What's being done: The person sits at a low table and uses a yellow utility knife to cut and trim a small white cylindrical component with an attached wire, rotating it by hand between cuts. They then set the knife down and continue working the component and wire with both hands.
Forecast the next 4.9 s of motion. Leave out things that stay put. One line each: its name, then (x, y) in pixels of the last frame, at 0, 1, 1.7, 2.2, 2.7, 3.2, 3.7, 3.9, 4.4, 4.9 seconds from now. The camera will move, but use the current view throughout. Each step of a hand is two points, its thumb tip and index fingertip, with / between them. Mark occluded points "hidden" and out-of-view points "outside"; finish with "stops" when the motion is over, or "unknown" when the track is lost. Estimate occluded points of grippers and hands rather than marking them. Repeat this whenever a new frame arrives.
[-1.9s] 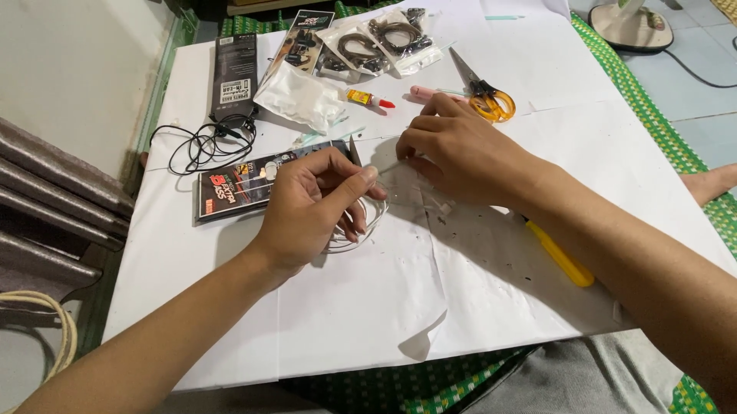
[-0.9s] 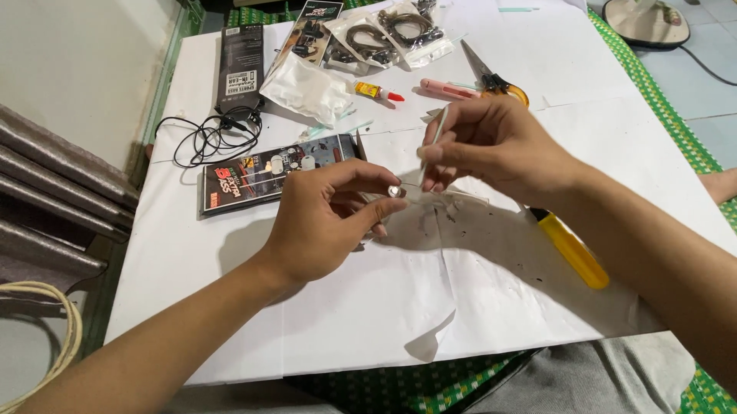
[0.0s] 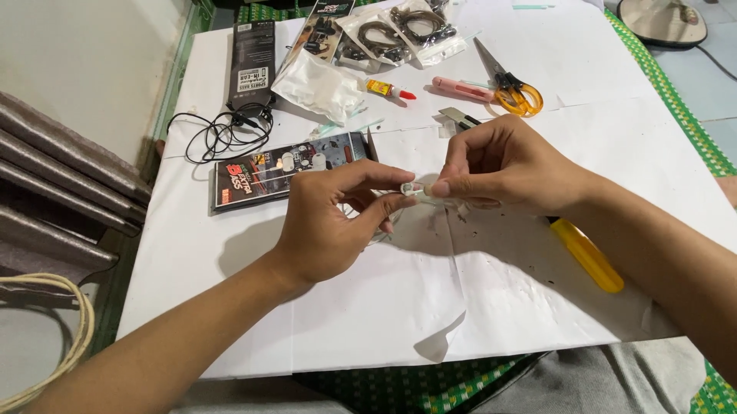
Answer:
thin metal pick tool: (432, 176) (417, 174) (422, 177) (449, 170) (463, 179) (459, 175) (455, 165) (457, 164) (458, 177) (462, 174)
right hand: (440, 197)/(449, 197) (431, 170)/(427, 173) (432, 168)/(427, 185) (434, 168)/(430, 186) (435, 176)/(433, 199) (429, 185)/(428, 191) (431, 181)/(426, 175) (433, 177)/(427, 172) (429, 184)/(421, 181) (428, 176)/(423, 185)

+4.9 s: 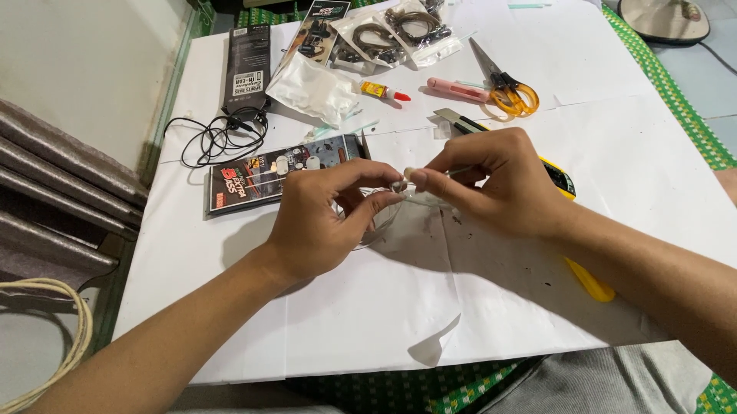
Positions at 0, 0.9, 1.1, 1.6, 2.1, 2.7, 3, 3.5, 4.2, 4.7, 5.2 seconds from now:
thin metal pick tool: (453, 173) (453, 176) (454, 174) (453, 178) (454, 191) (453, 186) (453, 186) (454, 186) (455, 186) (461, 181) (454, 186)
right hand: (419, 175)/(414, 184) (422, 177)/(419, 188) (423, 174)/(417, 184) (419, 182)/(417, 195) (419, 194)/(420, 209) (419, 189)/(416, 198) (423, 184)/(416, 192) (424, 178)/(420, 186) (423, 185)/(419, 201) (424, 180)/(421, 195) (421, 187)/(415, 201)

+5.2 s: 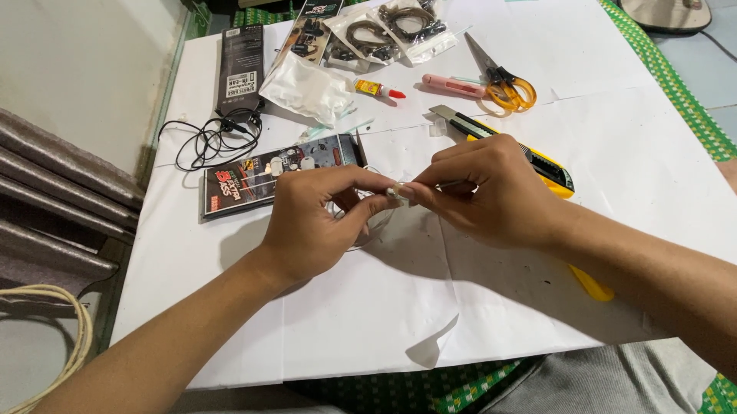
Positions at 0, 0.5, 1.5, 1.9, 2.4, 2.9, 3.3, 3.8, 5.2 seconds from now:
white earbud with cable: (395, 194) (393, 191) (388, 178) (389, 183) (393, 191) (391, 188) (393, 189) stops
thin metal pick tool: (447, 184) (445, 182) (442, 164) (444, 168) (444, 174) (444, 181) (445, 178) (444, 181) (452, 193)
left hand: (388, 200)/(396, 188) (387, 199)/(389, 188) (380, 193)/(390, 168) (387, 201)/(381, 143) (390, 208)/(385, 135) (384, 205)/(386, 147) (388, 202)/(391, 185) (387, 208)/(393, 191) (383, 207)/(392, 174)
right hand: (414, 186)/(409, 201) (414, 191)/(411, 204) (426, 160)/(423, 182) (414, 180)/(413, 188) (406, 188)/(411, 194) (411, 191)/(413, 201) (409, 192)/(413, 200) (410, 197)/(412, 198) (412, 195)/(424, 210)

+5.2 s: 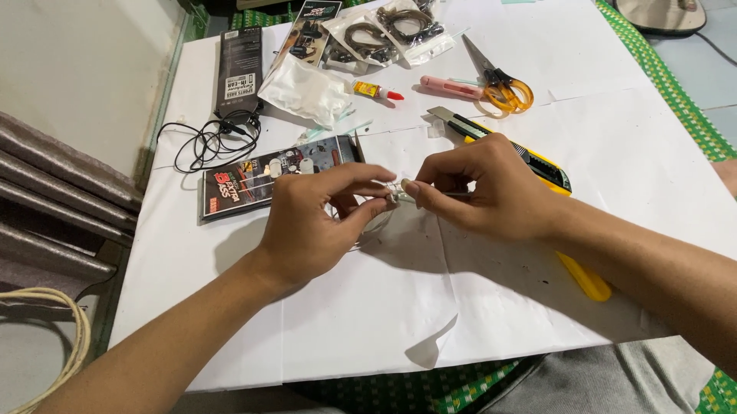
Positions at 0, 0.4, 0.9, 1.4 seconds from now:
thin metal pick tool: (451, 193) (450, 192) (448, 185) (444, 170)
left hand: (382, 207)/(391, 175) (385, 209)/(392, 194) (390, 207)/(386, 194) (391, 203)/(383, 193)
right hand: (411, 196)/(424, 210) (410, 196)/(419, 207) (409, 196)/(413, 197) (411, 182)/(416, 187)

